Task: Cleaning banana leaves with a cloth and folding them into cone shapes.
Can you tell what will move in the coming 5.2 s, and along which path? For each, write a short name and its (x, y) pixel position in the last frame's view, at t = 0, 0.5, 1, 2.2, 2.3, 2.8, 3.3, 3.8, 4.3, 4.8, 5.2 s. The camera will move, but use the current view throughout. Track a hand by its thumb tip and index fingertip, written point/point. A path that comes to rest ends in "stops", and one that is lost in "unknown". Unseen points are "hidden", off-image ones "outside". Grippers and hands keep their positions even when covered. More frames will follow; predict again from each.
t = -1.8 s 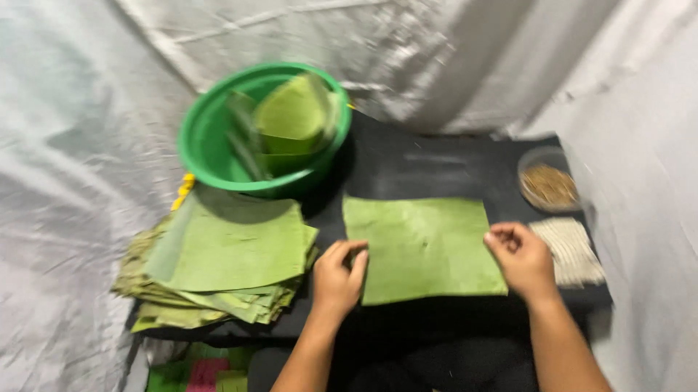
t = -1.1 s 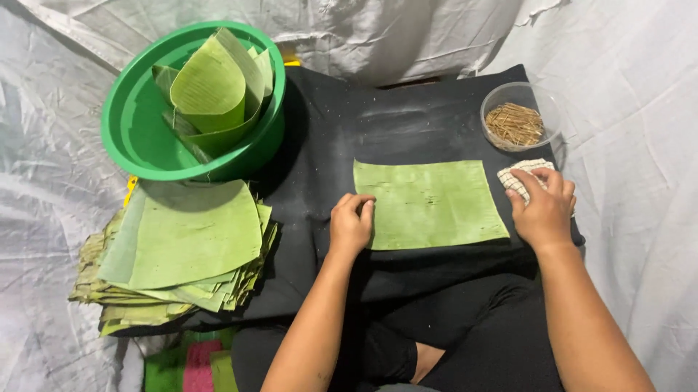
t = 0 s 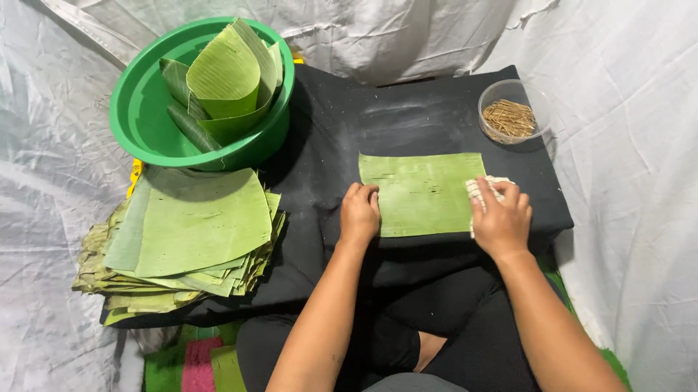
rectangular banana leaf piece: (428, 195) (428, 195) (428, 195) (428, 195) (428, 195) (428, 195) (428, 195) (428, 195) (428, 195) (418, 184) (428, 186)
white checked cloth: (489, 198) (401, 187) (478, 174) (395, 163) (391, 168) (465, 157) (423, 187) (447, 181) (462, 191) (424, 181) (468, 181)
right hand: (473, 202)/(478, 181) (385, 200)/(381, 181) (465, 182)/(469, 164) (389, 172)/(384, 157) (380, 181)/(376, 162) (451, 167)/(452, 148) (410, 204)/(406, 182) (436, 194)/(427, 177) (443, 206)/(445, 185) (415, 201)/(405, 182) (456, 197)/(449, 179)

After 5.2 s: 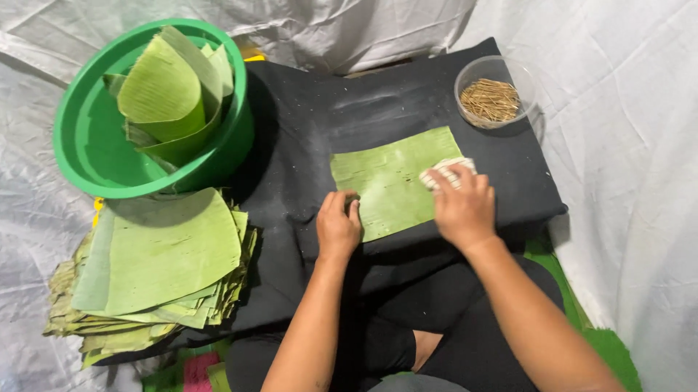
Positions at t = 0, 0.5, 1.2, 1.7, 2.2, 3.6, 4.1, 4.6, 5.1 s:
white checked cloth: (448, 177) (375, 184) (431, 146) (430, 148) (370, 188) (478, 178) (401, 182) (401, 154) (441, 154)
right hand: (438, 194)/(429, 175) (367, 203)/(354, 184) (423, 159)/(420, 140) (416, 161)/(414, 140) (362, 205)/(353, 183) (472, 183)/(472, 169) (383, 202)/(388, 176) (394, 171)/(390, 151) (432, 170)/(430, 146)

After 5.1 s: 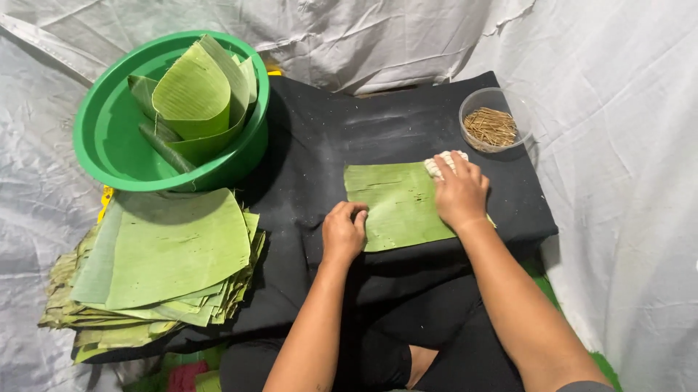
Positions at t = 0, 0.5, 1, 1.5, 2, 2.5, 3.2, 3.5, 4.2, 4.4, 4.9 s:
white checked cloth: (446, 168) (396, 197) (467, 180) (464, 203) (430, 196) (420, 188) (333, 197) (426, 183) (340, 200) (395, 188) (392, 181)
left hand: (364, 215)/(366, 210) (363, 214)/(365, 208) (364, 214)/(366, 209) (363, 214)/(365, 209) (356, 209)/(356, 201) (454, 202)/(437, 173) (341, 200)/(339, 188) (431, 199)/(441, 172) (344, 197)/(344, 188) (385, 183)/(390, 172) (405, 186)/(403, 170)
right hand: (437, 182)/(436, 160) (387, 215)/(381, 194) (458, 193)/(459, 173) (453, 218)/(449, 198) (422, 201)/(422, 181) (447, 190)/(452, 175) (453, 188)/(452, 174) (454, 187)/(454, 173) (454, 187)/(452, 171) (451, 188)/(450, 172) (449, 189)/(446, 173)

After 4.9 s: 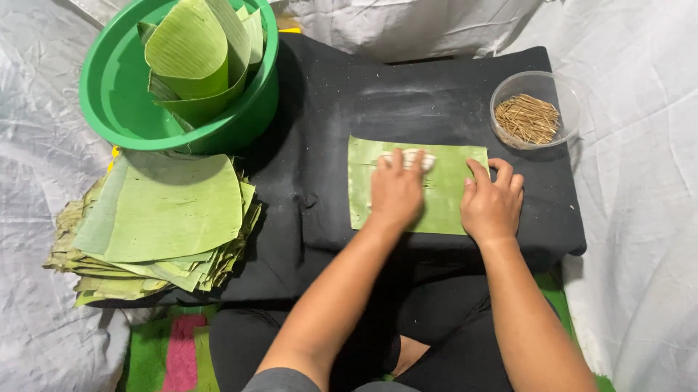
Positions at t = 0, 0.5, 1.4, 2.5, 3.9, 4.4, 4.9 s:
white checked cloth: (407, 166) (401, 142) (346, 139) (434, 194) (340, 193) (418, 182) (411, 167)
left hand: (420, 174)/(421, 155) (404, 145)/(409, 133) (346, 134)/(352, 134) (447, 195)/(452, 183) (345, 187)/(352, 177) (431, 183)/(433, 171) (424, 153)/(413, 162)

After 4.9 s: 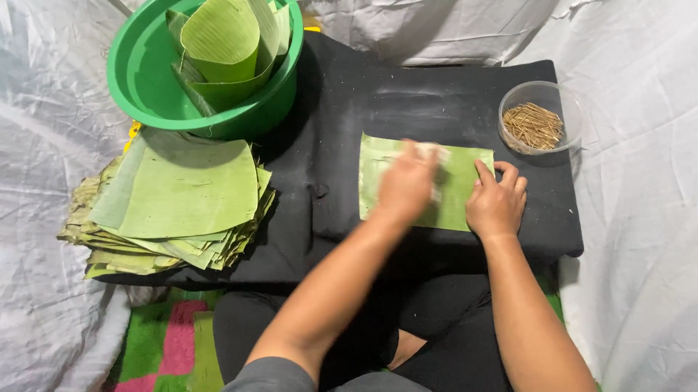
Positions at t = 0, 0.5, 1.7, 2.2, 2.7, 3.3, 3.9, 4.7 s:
rectangular banana leaf piece: (428, 183) (428, 183) (428, 183) (432, 158) (434, 188) stops
white checked cloth: (423, 163) (377, 153) (337, 157) (340, 162) (340, 162) (348, 147) (436, 187) (403, 176)
left hand: (435, 152)/(422, 161) (389, 146)/(387, 146) (347, 154)/(353, 146) (353, 135)/(367, 121) (355, 201)/(366, 201) (356, 154)/(347, 134) (444, 193)/(445, 182) (405, 166)/(397, 179)
right hand: (477, 184)/(476, 164) (475, 185)/(476, 165) (476, 188)/(487, 160) (507, 156)/(496, 156) (503, 217)/(490, 210) (466, 190)/(476, 169) stops

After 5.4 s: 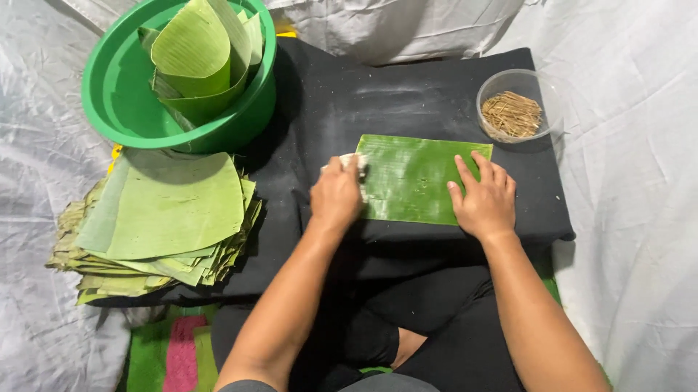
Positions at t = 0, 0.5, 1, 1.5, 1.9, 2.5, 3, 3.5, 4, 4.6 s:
white checked cloth: (348, 172) (407, 162) (434, 148) (369, 139) (446, 161) (371, 144) (389, 170) (433, 188) (337, 179) (367, 188)
left hand: (350, 173)/(355, 160) (411, 169)/(412, 156) (437, 148)/(436, 145) (374, 138)/(375, 134) (454, 169)/(453, 153) (375, 145)/(373, 142) (395, 173)/(401, 161) (446, 195)/(453, 183) (345, 177)/(348, 164) (377, 193)/(385, 177)

